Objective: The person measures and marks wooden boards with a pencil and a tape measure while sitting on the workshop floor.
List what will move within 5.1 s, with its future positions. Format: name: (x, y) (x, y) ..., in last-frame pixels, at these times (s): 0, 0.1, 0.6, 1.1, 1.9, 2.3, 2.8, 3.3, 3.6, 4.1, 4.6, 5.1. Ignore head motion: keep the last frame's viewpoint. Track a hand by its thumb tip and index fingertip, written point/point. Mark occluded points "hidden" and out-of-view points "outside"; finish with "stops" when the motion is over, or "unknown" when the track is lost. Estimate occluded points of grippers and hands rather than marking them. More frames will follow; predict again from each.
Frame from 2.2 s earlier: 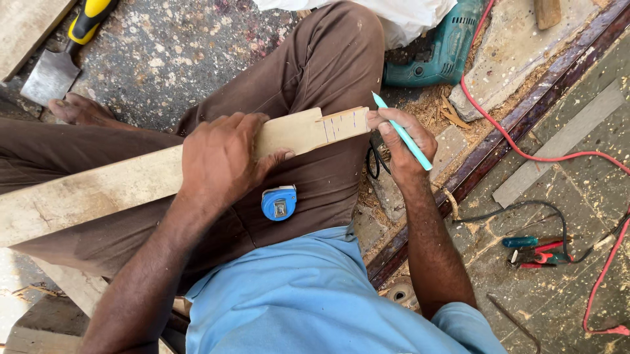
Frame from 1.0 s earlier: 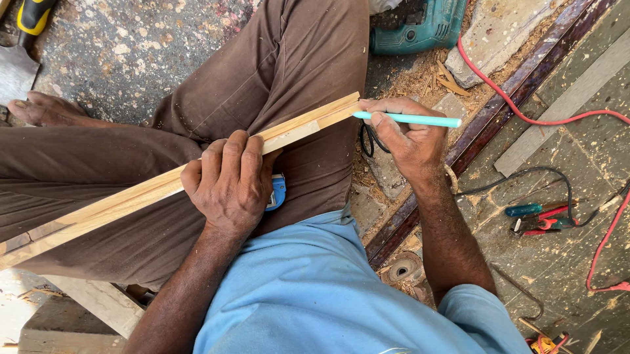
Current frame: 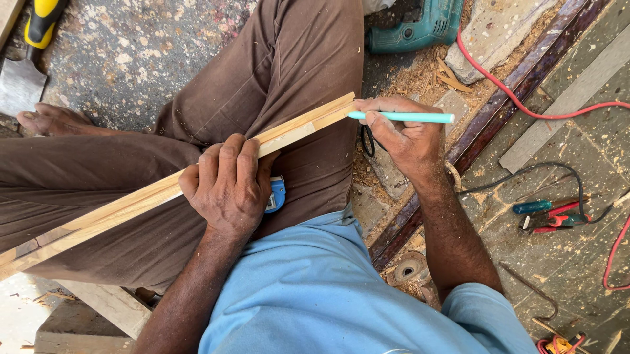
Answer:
turquoise marking pencil: (402, 117) (398, 115) (397, 114) (400, 113) (401, 118) (386, 122) (380, 121) (378, 121) (376, 117) stops
right hand: (370, 113)/(365, 100) (368, 112)/(364, 101) (367, 110)/(361, 100) (368, 111)/(361, 99) (368, 114)/(363, 101) (355, 118)/(349, 109) (353, 116)/(347, 106) (352, 119)/(345, 108) (351, 118)/(344, 109) (351, 120)/(345, 111) (352, 116)/(345, 106) (348, 112)/(344, 104)

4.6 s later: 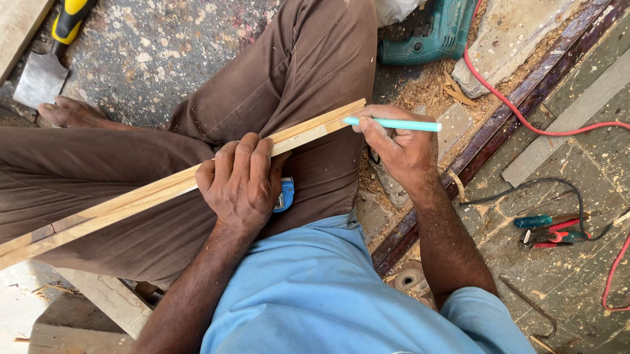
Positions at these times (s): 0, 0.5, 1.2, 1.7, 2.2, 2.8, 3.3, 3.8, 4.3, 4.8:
turquoise marking pencil: (392, 124) (389, 121) (388, 120) (407, 118) (402, 117) (402, 114) (388, 122) (396, 116) (291, 116) (284, 124)
long notched wooden board: (184, 182) (185, 180) (184, 179) (185, 181) (187, 182) (185, 179) (182, 181) (179, 176) (107, 209) (39, 295)
left hand: (274, 149)/(264, 137) (273, 150)/(265, 137) (274, 149)/(264, 135) (274, 148)/(264, 136) (273, 147)/(264, 136) (271, 148)/(263, 136) (271, 144)/(264, 133) (272, 142)/(263, 129) (274, 152)/(247, 120) (158, 233)/(74, 203)
right hand: (365, 122)/(358, 113) (361, 119)/(357, 111) (363, 120)/(358, 112) (378, 112)/(372, 102) (374, 111)/(368, 103) (374, 110)/(368, 103) (363, 116)/(359, 105) (368, 115)/(360, 105) (267, 118)/(260, 97) (256, 119)/(260, 111)

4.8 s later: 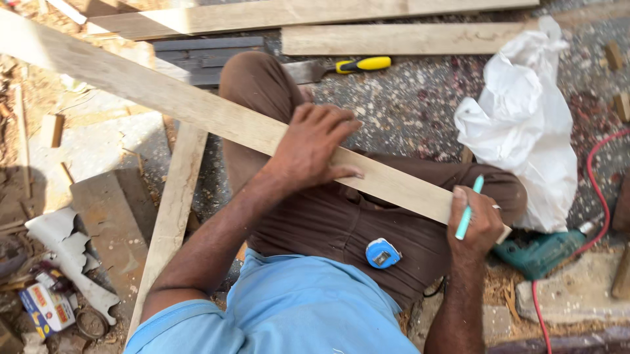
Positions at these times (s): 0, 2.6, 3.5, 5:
turquoise marking pencil: (470, 207) (545, 327) (387, 193) (475, 273)
long notched wooden board: (246, 126) hidden (215, 118) (279, 149)
short wooden board with wavy stain: (404, 39) outside (332, 38) outside
left hand: (360, 178)/(358, 122) (473, 66)/outside (329, 133)/(325, 95) (459, 60)/(530, 35)
right hand: (461, 189)/(462, 188) (507, 275)/(575, 275) (360, 203)/(374, 167) (442, 236)/(499, 239)

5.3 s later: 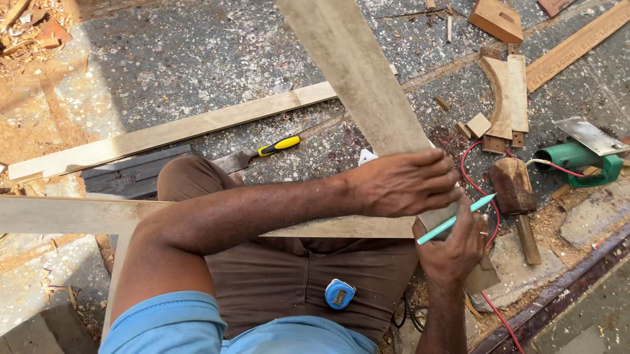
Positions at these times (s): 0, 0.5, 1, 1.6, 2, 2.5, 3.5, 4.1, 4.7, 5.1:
turquoise marking pencil: (456, 219) (472, 343) (474, 319) (452, 311) (436, 336) (434, 266) (361, 154) (362, 152) (332, 205) (303, 245)
long notched wooden board: (222, 218) (254, 235) (256, 231) (242, 221) stops
short wooden board with wavy stain: (379, 108) (469, 261) (474, 201) (384, 191) (372, 206) (365, 176) (313, 150) (307, 157) (300, 144) (300, 144)
short plain wooden board: (118, 270) (118, 270) (118, 270) (118, 270) (118, 270) (118, 270) outside outside outside (122, 300)
left hand: (420, 204)/(456, 188) (361, 257)/(372, 220) (356, 256)/(359, 210) (357, 182)/(368, 179) (341, 167)/(364, 180) (355, 167)/(357, 159) outside/(101, 351) (148, 353)/(97, 348) outside (173, 282)/(163, 241)
right hand: (417, 214)/(460, 193) (450, 327)/(435, 308) (446, 313)/(472, 298) (429, 296)/(446, 289) (424, 317)/(427, 312) (405, 270)/(437, 245) (351, 179)/(351, 147) (349, 170)/(353, 146) (321, 222)/(309, 195) (289, 255)/(280, 231)

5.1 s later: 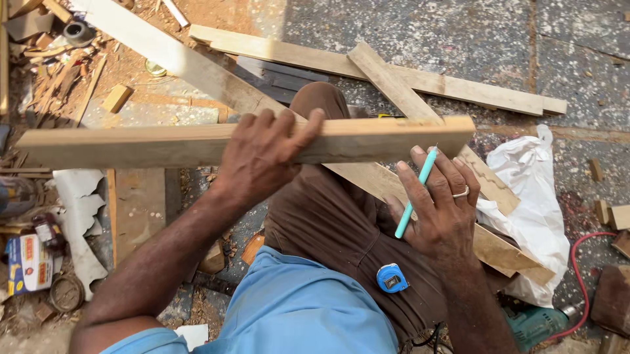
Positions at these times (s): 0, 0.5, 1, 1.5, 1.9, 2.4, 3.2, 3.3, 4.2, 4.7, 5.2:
turquoise marking pencil: (416, 193) (500, 242) (505, 264) (487, 250) (527, 312) outside outside outside outside outside outside
long notched wooden board: (281, 123) (281, 123) (281, 123) (281, 123) (281, 123) (344, 169) (341, 162) (348, 162) (354, 172) (354, 170) (360, 174)
short plain wooden board: (246, 143) (416, 172) (386, 140) (389, 143) (482, 161) (481, 327) (414, 342) (414, 341) (398, 353) (414, 351) (450, 336)
left hand: (296, 150)/(316, 112) (418, 173)/(430, 140) (361, 98)/(400, 108) (387, 100)/(405, 120) (489, 241)/(504, 186) (424, 224)/(470, 204) (441, 229)/(469, 184) (460, 241)/(494, 194) (488, 282)/(515, 243) (511, 287)/(513, 243) (512, 285)/(538, 241)
right hand: (394, 195)/(409, 167) (477, 230)/(498, 220) (482, 232)/(510, 238) (461, 229)/(500, 225) (501, 282)/(530, 283) outside outside outside outside outside (493, 341)/(510, 340)

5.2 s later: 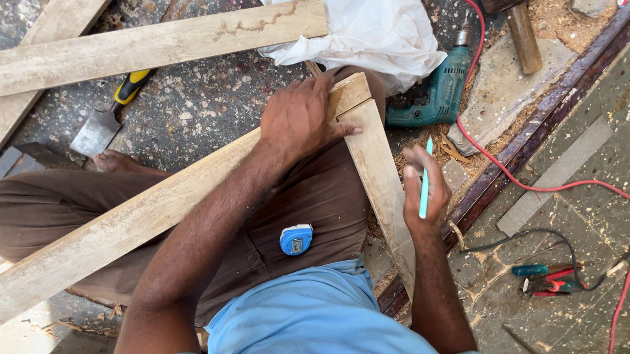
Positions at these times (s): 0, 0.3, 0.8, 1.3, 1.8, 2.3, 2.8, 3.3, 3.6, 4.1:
turquoise marking pencil: (426, 178) (395, 141) (414, 169) (389, 153) (396, 151) (363, 148) (365, 150) (365, 150) (367, 150) (375, 148)
long notched wooden board: (182, 195) (191, 187) (190, 188) (186, 194) (189, 186) (199, 184) (200, 186) (200, 187) (198, 186) (192, 192)
short plain wooden board: (386, 197) (380, 203) (389, 217) (365, 197) (349, 188) (331, 171) (336, 171) (342, 175) (344, 174) (351, 181)
left hand: (360, 130)/(330, 63) (336, 147)/(320, 130) (346, 156)/(317, 110) (344, 161)/(315, 143) (337, 159)/(311, 149) stops
right hand: (407, 169)/(417, 148) (368, 141)/(381, 119) (392, 170)/(395, 151) (365, 149)/(373, 132) (380, 141)/(371, 124) (342, 138)/(338, 127) (342, 143)/(336, 130) (343, 147)/(336, 130) (342, 145)/(337, 127) (354, 145)/(349, 128)

